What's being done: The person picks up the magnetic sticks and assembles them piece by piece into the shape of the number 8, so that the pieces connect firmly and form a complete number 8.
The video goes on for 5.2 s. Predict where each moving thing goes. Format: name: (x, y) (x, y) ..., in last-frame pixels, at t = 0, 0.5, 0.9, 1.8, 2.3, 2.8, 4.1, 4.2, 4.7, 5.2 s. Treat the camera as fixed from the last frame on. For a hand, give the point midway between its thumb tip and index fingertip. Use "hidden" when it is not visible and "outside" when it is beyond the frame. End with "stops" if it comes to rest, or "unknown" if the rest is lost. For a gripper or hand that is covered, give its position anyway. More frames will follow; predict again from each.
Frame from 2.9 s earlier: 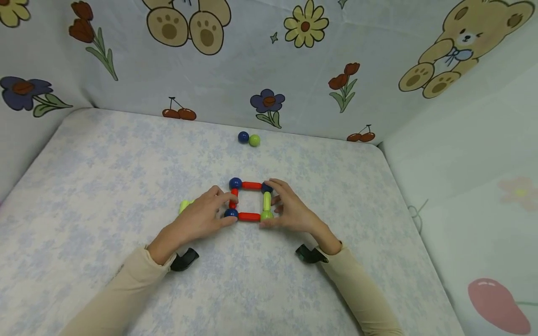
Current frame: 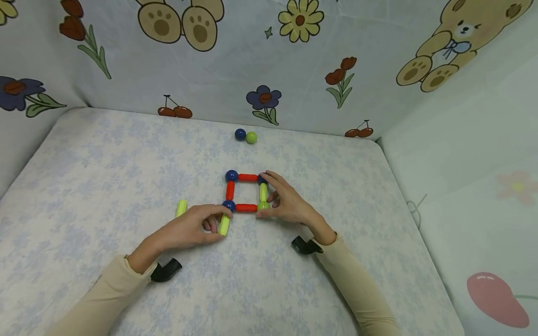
lime green magnetic ball: (251, 137) (251, 137) (251, 137) (250, 138) (257, 150) (261, 154) (236, 225) (233, 229) (226, 238) (224, 240)
left hand: (230, 229) (235, 228) (233, 225) (232, 226) (232, 226) (234, 222) (233, 216) stops
right hand: (262, 194) (262, 194) (265, 167) (252, 140) (258, 149) (262, 153) (237, 229) (234, 233) (226, 242) (229, 240)

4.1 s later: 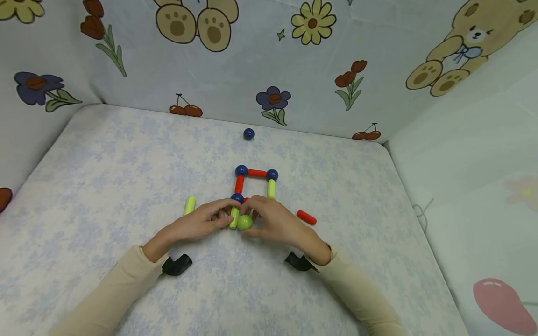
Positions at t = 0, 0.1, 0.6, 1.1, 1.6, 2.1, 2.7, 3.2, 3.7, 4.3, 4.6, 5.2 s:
lime green magnetic ball: (245, 222) (242, 226) (235, 235) stops
red magnetic stick: (307, 217) (307, 217) (307, 217) (307, 217) (306, 217) (306, 216) (288, 217) (269, 224) (256, 232) (250, 234) stops
left hand: (241, 214) (241, 214) (241, 214) (242, 215) (241, 229) (240, 227) (243, 224) (243, 223) (242, 223) (242, 223) (241, 222) (198, 209)
right hand: (245, 226) (242, 230) (234, 239) (237, 237) (272, 222) (303, 217) (287, 220) (266, 228) (254, 234) (248, 237) stops

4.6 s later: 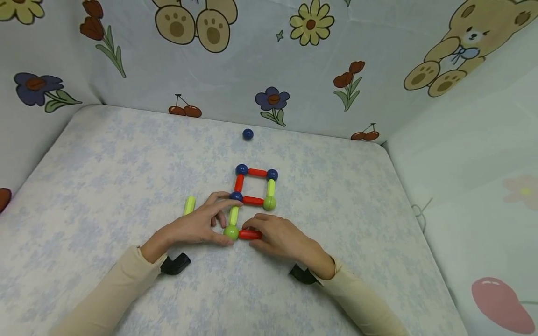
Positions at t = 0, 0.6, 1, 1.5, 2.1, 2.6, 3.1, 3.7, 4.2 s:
dark blue magnetic ball: (248, 134) (248, 134) (248, 134) (248, 134) (246, 135) (254, 143) (262, 145) (273, 166) (273, 212)
left hand: (240, 222) (197, 209) stops
right hand: (249, 239) (251, 239) (255, 211) (257, 146) (249, 136) (253, 145) (260, 147) (271, 168) (271, 217)

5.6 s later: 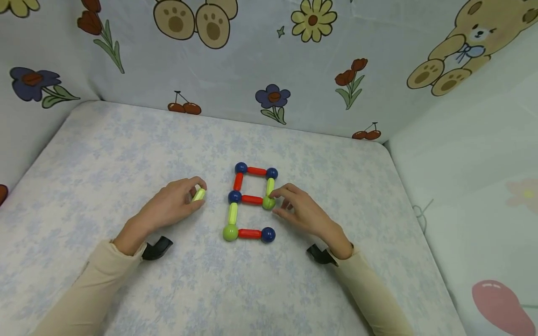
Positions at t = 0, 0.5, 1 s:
lime green magnetic stick: (198, 196) (247, 202) (269, 213)
left hand: (207, 198) (256, 201) (276, 212)

